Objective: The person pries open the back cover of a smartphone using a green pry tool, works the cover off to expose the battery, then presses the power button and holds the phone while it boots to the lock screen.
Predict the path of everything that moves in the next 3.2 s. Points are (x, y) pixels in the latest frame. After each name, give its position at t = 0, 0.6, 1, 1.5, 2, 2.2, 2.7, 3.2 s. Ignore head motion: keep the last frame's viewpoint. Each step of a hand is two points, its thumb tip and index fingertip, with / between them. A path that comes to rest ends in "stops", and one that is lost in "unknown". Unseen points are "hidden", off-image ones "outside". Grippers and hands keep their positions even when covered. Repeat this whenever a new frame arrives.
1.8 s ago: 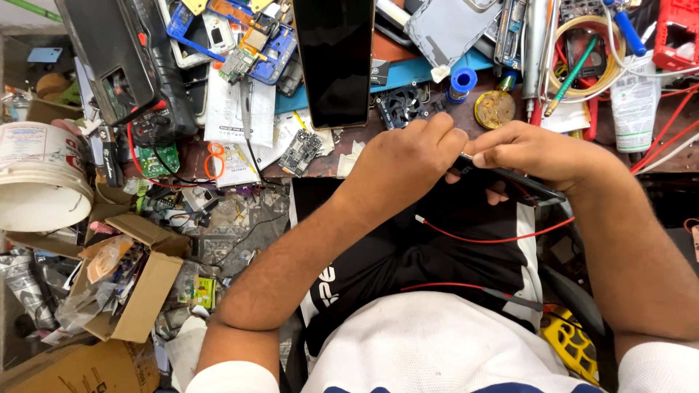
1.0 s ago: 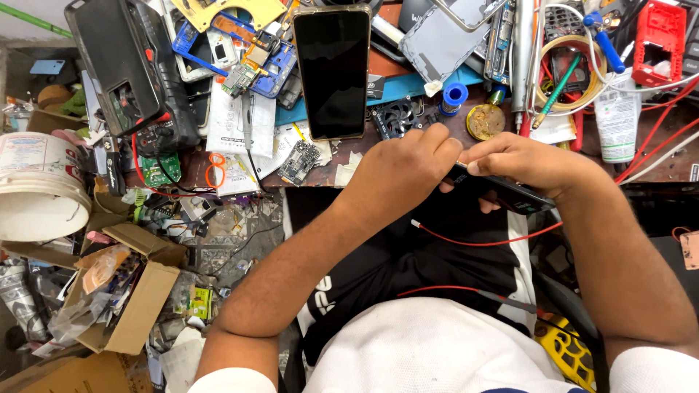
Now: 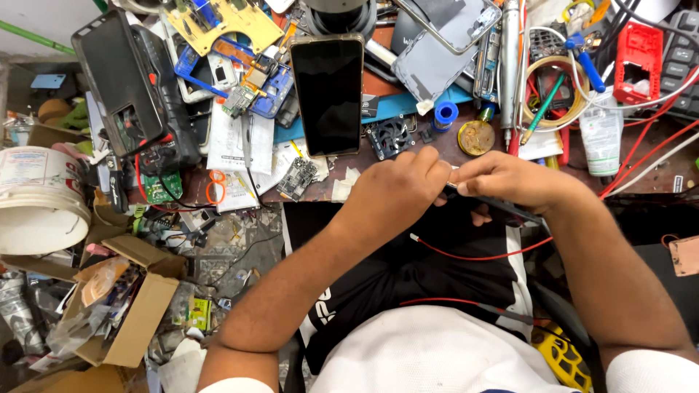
left hand: (440, 195)/(434, 178) (435, 191)/(428, 180) (437, 194)/(429, 176) (428, 178)/(422, 178) (431, 182)/(424, 178) (433, 191)/(427, 177) (435, 193)/(425, 179) (434, 196)/(424, 180)

